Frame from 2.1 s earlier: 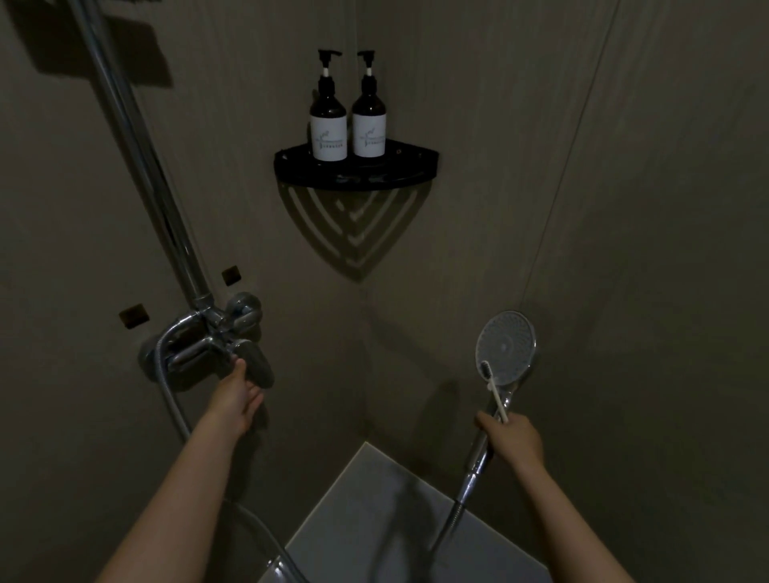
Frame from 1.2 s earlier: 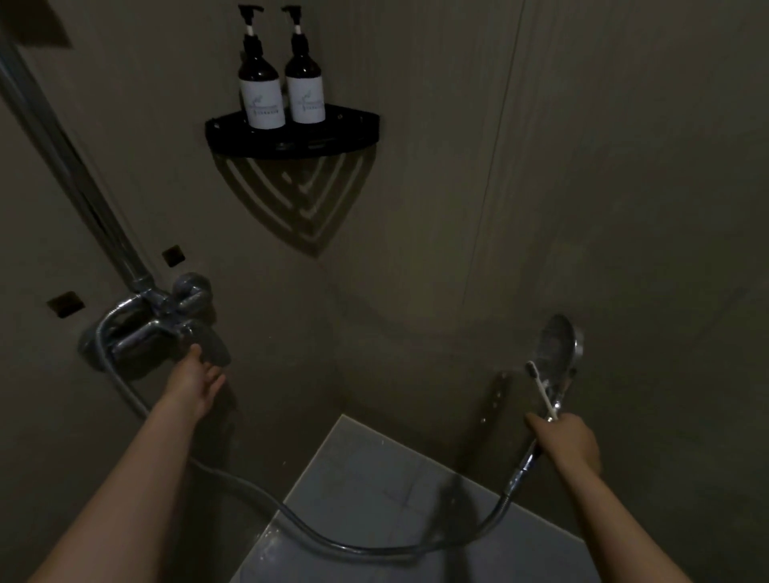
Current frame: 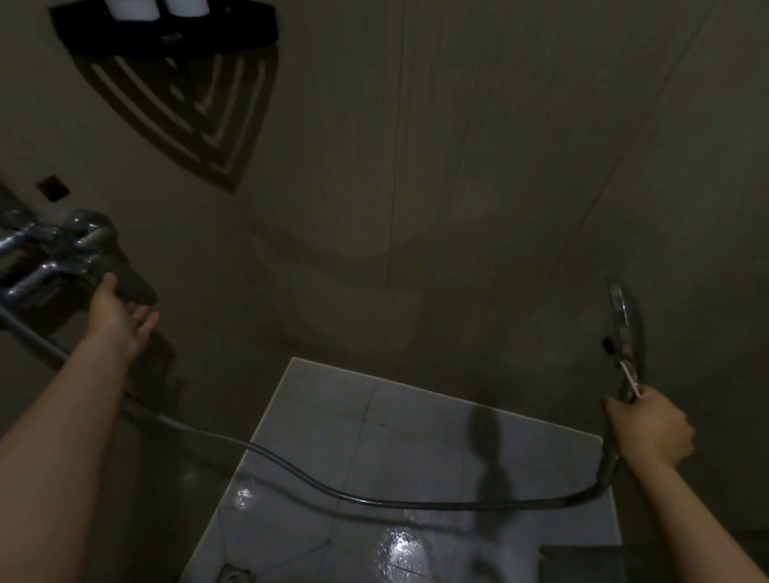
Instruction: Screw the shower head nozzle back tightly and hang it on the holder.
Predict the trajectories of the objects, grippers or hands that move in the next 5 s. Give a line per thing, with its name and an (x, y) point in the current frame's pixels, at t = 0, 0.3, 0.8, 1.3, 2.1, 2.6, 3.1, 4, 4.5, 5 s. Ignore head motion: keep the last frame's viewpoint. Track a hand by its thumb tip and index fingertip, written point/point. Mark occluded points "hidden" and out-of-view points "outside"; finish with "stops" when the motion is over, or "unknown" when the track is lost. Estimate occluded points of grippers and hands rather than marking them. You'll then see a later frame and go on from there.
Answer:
chrome handheld shower head: (626, 343) (620, 334) (585, 312) (563, 295) (510, 271) (512, 270) (521, 272) (507, 270) (489, 264) (449, 258)
white toothbrush with dark bristles: (630, 377) (624, 371) (593, 349) (568, 329) (513, 305) (512, 304) (517, 303) (504, 300) (487, 298) (450, 290)
left hand: (113, 273)/(136, 280) (113, 275)/(134, 282) (113, 273)/(132, 280) (103, 279)/(124, 285) (127, 286)/(135, 287) (135, 289)/(160, 288) (147, 292)/(161, 290) (146, 297)/(152, 292) (149, 295)/(156, 287) (149, 291)/(153, 290)
right hand: (607, 401)/(627, 407) (601, 395)/(621, 398) (569, 371)/(586, 372) (543, 353)/(562, 358) (490, 329)/(503, 335) (485, 326)/(500, 334) (489, 325)/(505, 337) (479, 321)/(490, 334) (464, 319)/(477, 331) (432, 311)/(443, 321)

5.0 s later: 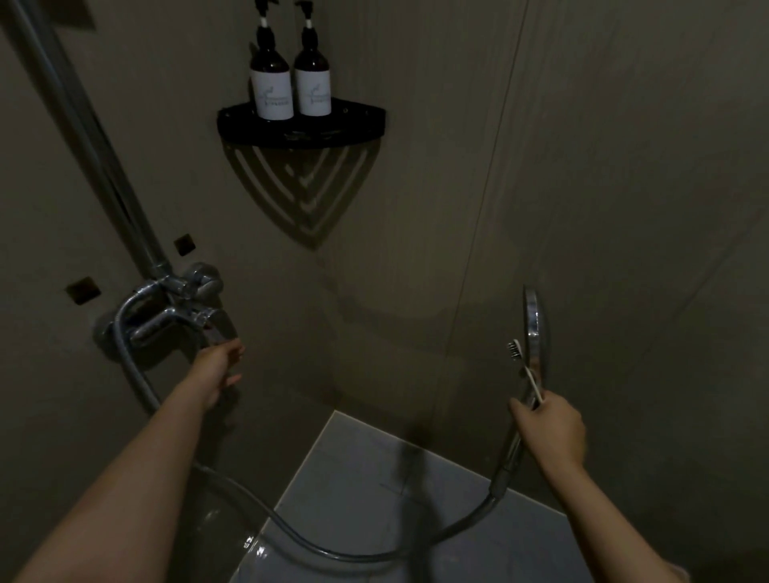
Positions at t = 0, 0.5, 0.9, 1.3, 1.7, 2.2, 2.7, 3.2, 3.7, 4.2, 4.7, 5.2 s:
chrome handheld shower head: (532, 346) (489, 336) (460, 330) (454, 324) (439, 266) (393, 97) outside outside outside outside outside outside
white toothbrush with dark bristles: (531, 380) (495, 372) (469, 367) (462, 365) (443, 307) (396, 159) outside outside outside outside outside outside
left hand: (240, 340)/(245, 341) (239, 340)/(244, 338) (232, 339)/(244, 345) (250, 345)/(251, 342) (324, 325)/(329, 314) (391, 272)/(398, 268) (266, 115)/(270, 107) (169, 4)/outside outside outside/(104, 1) (117, 22)/(125, 42) (102, 6)/(110, 15)
right hand: (511, 399)/(521, 412) (477, 391)/(485, 399) (455, 385)/(460, 393) (446, 382)/(454, 389) (427, 329)/(434, 339) (362, 195)/(405, 199) (252, 10)/(261, 36) outside outside outside outside outside

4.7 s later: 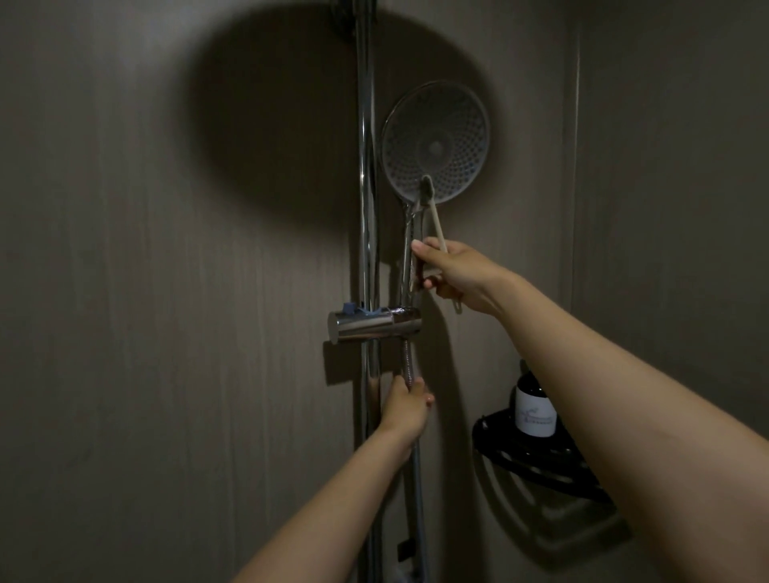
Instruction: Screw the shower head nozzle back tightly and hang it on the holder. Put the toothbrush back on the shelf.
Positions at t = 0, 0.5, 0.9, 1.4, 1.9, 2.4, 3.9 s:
white toothbrush with dark bristles: (442, 242) (443, 259) (445, 263) (460, 282) (497, 319) (546, 363) (560, 466)
left hand: (421, 377)/(421, 381) (415, 370)/(418, 367) (420, 373)/(420, 374) (466, 417)/(415, 417) (493, 410)/(497, 397) (546, 360)/(551, 361) (500, 399)/(507, 396)
right hand: (410, 242)/(407, 257) (416, 260)/(408, 270) (414, 263)/(412, 266) (431, 288)/(431, 289) (496, 328)/(514, 333) (558, 379)/(560, 374) (591, 475)/(589, 470)

